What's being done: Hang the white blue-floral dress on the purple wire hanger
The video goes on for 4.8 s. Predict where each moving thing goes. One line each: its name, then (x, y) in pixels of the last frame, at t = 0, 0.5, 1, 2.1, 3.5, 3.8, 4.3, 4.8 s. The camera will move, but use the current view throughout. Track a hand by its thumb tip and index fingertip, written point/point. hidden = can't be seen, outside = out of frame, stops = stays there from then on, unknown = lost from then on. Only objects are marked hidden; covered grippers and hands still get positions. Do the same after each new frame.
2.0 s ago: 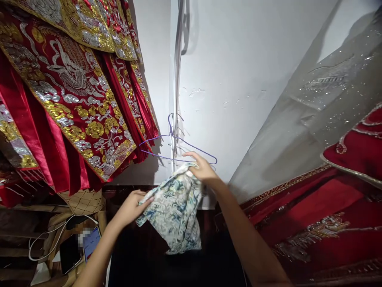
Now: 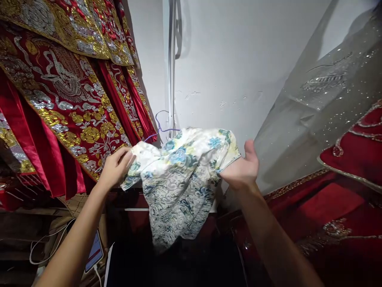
white blue-floral dress: (178, 182) (130, 240) (174, 186) (179, 183) (162, 181) (173, 207) (187, 244) (168, 213)
purple wire hanger: (167, 138) (131, 207) (175, 140) (164, 152) stops
left hand: (134, 156)/(136, 154) (166, 161)/(169, 171) (154, 190)/(152, 184) (177, 225)/(177, 227) unknown
right hand: (246, 143)/(210, 143) (175, 201)/(175, 173) (201, 165)/(202, 140) (171, 215)/(173, 229) (170, 199)/(169, 208) (179, 202)/(176, 209) (182, 220)/(184, 223) (193, 177)/(190, 178)

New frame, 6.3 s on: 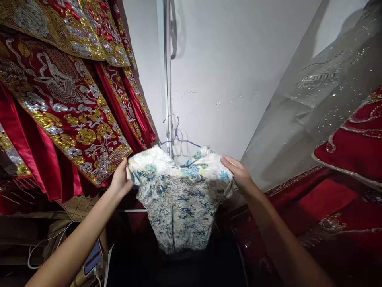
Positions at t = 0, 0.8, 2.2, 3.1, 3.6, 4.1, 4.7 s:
white blue-floral dress: (178, 195) (138, 229) (169, 177) (172, 180) (172, 179) (171, 182) (171, 184)
purple wire hanger: (176, 149) (141, 191) (167, 151) stops
left hand: (130, 153)/(136, 153) (145, 194)/(145, 202) (180, 210)/(185, 213) (178, 210)/(175, 217) (177, 204)/(176, 213) (172, 154)/(176, 157) (171, 173)/(173, 179)
right hand: (225, 152)/(221, 154) (194, 187)/(192, 172) unknown

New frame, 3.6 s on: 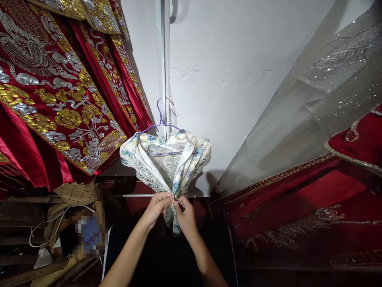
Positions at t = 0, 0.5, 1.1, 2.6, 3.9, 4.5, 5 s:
white blue-floral dress: (168, 167) (168, 171) (167, 173) (156, 200) (163, 191) (178, 178) (173, 183)
purple wire hanger: (163, 138) (163, 138) (163, 138) (163, 138) (177, 147) (163, 134) (165, 135)
left hand: (173, 193)/(172, 201) (169, 141)/(173, 145) (167, 162)/(169, 168) (166, 211)/(173, 212) (140, 153)/(144, 145) (122, 141)/(125, 145) (126, 142)/(133, 146)
right hand: (175, 203)/(176, 207) (173, 195)/(174, 195) (172, 141)/(172, 145) (163, 176)/(161, 192) (188, 170)/(190, 172) (212, 147)/(207, 155) (244, 140)/(211, 142)

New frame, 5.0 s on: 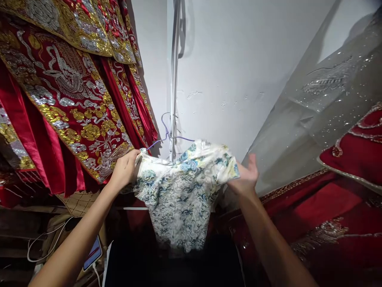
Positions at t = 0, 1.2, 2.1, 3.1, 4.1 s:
white blue-floral dress: (180, 194) (171, 186) (155, 188) (174, 186) (169, 174)
left hand: (138, 154)/(143, 157) (151, 184)/(150, 179) (142, 206)/(130, 200) (173, 214)/(174, 220) unknown
right hand: (245, 154)/(215, 154) (194, 164)/(200, 139) (174, 203)/(176, 216) (183, 154)/(180, 162) (173, 201)/(173, 209)

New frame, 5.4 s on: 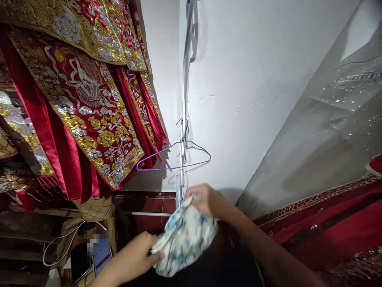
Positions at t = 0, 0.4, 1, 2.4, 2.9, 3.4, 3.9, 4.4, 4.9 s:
white blue-floral dress: (185, 237) (172, 227) (188, 200) (175, 210) (196, 204) (197, 199) (204, 208) (164, 243) (187, 205)
purple wire hanger: (177, 156) (177, 156) (202, 163) (200, 162) (195, 157) (196, 152) (206, 174) (172, 213) (176, 155)
left hand: (166, 252)/(161, 257) (157, 232)/(154, 239) (150, 186)/(151, 184) (168, 154)/(171, 152) (159, 148)/(161, 149) (155, 159)/(154, 164) (174, 159)/(184, 161) (169, 199)/(166, 212) (176, 191)/(177, 178)
right hand: (191, 202)/(187, 202) (197, 183)/(194, 183) (218, 189)/(211, 186) (206, 194)/(193, 180) (236, 166)/(234, 167) (248, 155)/(232, 158) (247, 196)/(233, 192) (209, 190)/(204, 182) (219, 151)/(213, 152)

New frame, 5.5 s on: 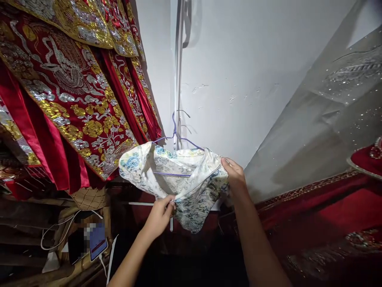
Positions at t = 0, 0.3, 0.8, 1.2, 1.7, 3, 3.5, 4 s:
white blue-floral dress: (179, 183) (178, 181) (174, 185) (174, 191) (177, 184) (169, 206) (162, 219) (183, 209)
left hand: (175, 201)/(179, 205) (178, 207)/(181, 207) (178, 176)/(168, 170) (178, 158)/(172, 153) (174, 171)/(170, 152) (142, 170)/(141, 180) (188, 227)/(192, 219) (168, 208)/(162, 213)
right hand: (221, 156)/(215, 158) (226, 181)/(228, 179) (177, 206)/(176, 213) (185, 193)/(182, 192) (182, 156)/(181, 159) (212, 186)/(212, 194) (174, 191)/(172, 202) (200, 169)/(191, 164)

